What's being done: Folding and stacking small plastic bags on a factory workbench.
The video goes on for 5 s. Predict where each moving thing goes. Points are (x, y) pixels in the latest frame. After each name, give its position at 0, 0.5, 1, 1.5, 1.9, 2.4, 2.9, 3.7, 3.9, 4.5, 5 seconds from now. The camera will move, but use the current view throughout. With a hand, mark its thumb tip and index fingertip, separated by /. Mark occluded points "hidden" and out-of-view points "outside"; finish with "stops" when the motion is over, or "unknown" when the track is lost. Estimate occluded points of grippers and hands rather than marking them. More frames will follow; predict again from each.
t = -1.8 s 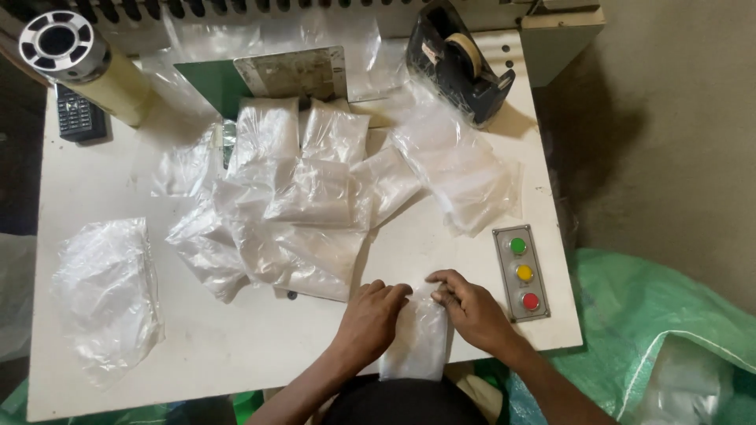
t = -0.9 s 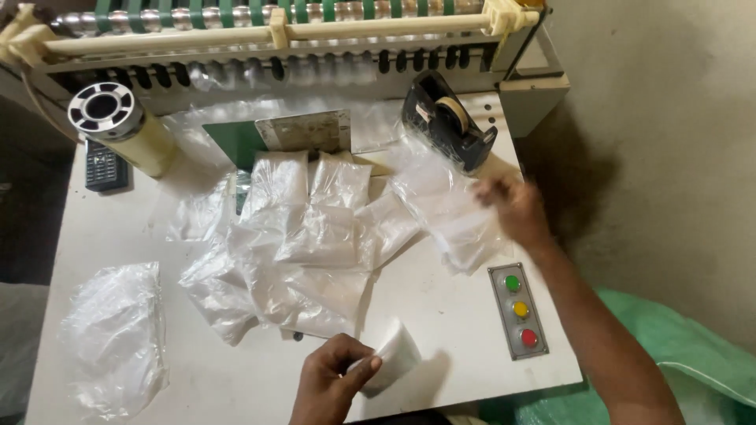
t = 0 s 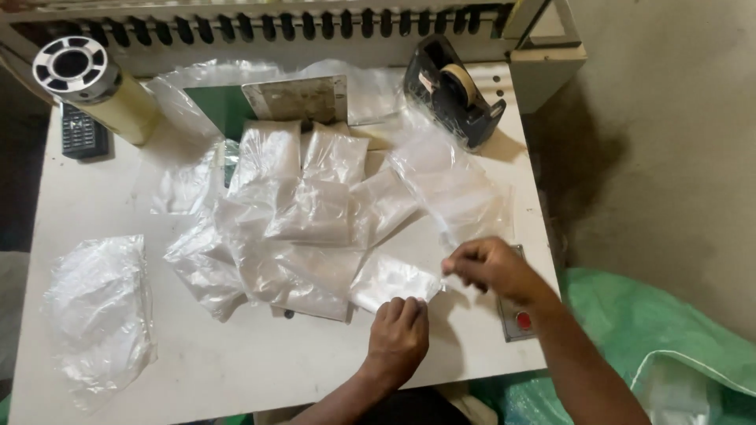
folded packet of clear plastic bags: (396, 284) (407, 327) (290, 219) stops
stack of small translucent plastic bags: (451, 192) (451, 192) (451, 192) (444, 184) (458, 221) (430, 304) (406, 408) outside outside (442, 306) (462, 311)
single clear plastic bag: (102, 316) (102, 316) (102, 316) (102, 316) (102, 316) (102, 316) (102, 316) (102, 316) (102, 316) (102, 316) (109, 302)
left hand: (415, 304)/(418, 310) (390, 306)/(392, 314) (306, 335)/(306, 322) (353, 341)/(357, 337) (383, 305)/(376, 275) (421, 291)/(408, 284) (371, 412)/(375, 410) outside/(443, 395) (375, 363)/(425, 363) (423, 303)/(426, 303) (109, 334)/(95, 338)
right hand: (446, 260)/(448, 268) (414, 329)/(404, 303) (329, 237)/(312, 215) (436, 188)/(473, 154) (453, 232)/(466, 217) (447, 293)/(437, 283) (452, 395)/(438, 371) outside outside/(397, 416) (448, 332)/(465, 290) (459, 312)/(466, 289)

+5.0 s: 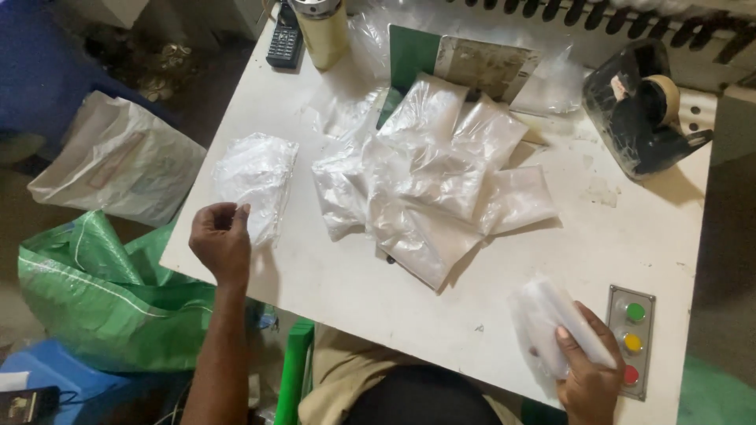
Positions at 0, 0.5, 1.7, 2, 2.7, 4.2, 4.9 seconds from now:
stack of small translucent plastic bags: (558, 331) (560, 350) (558, 372) (546, 349) (567, 302) (504, 311) (502, 339)
single clear plastic bag: (254, 187) (373, 208) (531, 327) (540, 305) (555, 287) (504, 314) (498, 336)
left hand: (250, 210)/(240, 208) (362, 258)/(368, 255) (502, 326)/(505, 320) (493, 323)/(533, 294) (561, 347)/(566, 354) (523, 358)/(531, 340) (504, 316)/(504, 295)
right hand: (560, 329)/(575, 310) (567, 351)/(576, 328) (558, 362)/(561, 350) (560, 370)/(547, 330) (568, 326)/(562, 314) (598, 283)/(579, 263) (518, 320)/(521, 311)

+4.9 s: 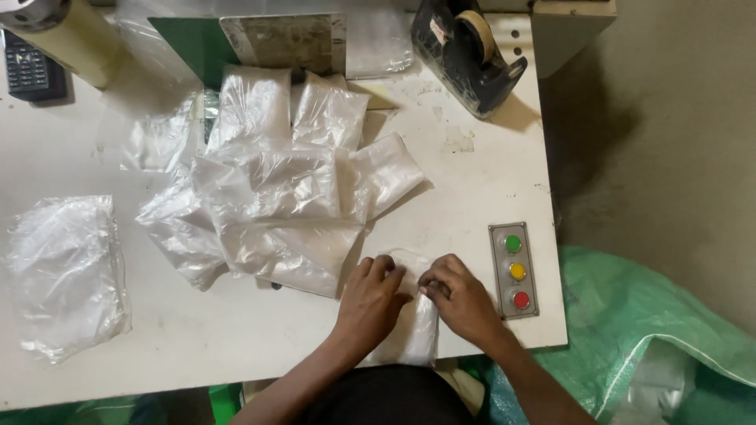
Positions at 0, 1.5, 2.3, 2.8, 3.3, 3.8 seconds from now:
stack of small translucent plastic bags: (410, 319) (336, 280) (418, 314) (391, 308) (355, 285) (246, 235)
single clear plastic bag: (410, 312) (336, 280) (418, 314) (391, 308) (355, 285) (246, 235)
left hand: (408, 293)/(401, 274) (333, 296)/(328, 302) (409, 303)/(408, 301) (383, 294)/(383, 290) (303, 317)/(303, 294) (260, 329)/(256, 327)
right hand: (421, 292)/(422, 281) (519, 96)/(519, 112) (474, 290)/(482, 268) (512, 319)/(522, 298) (367, 297)/(368, 284) (244, 296)/(241, 263)

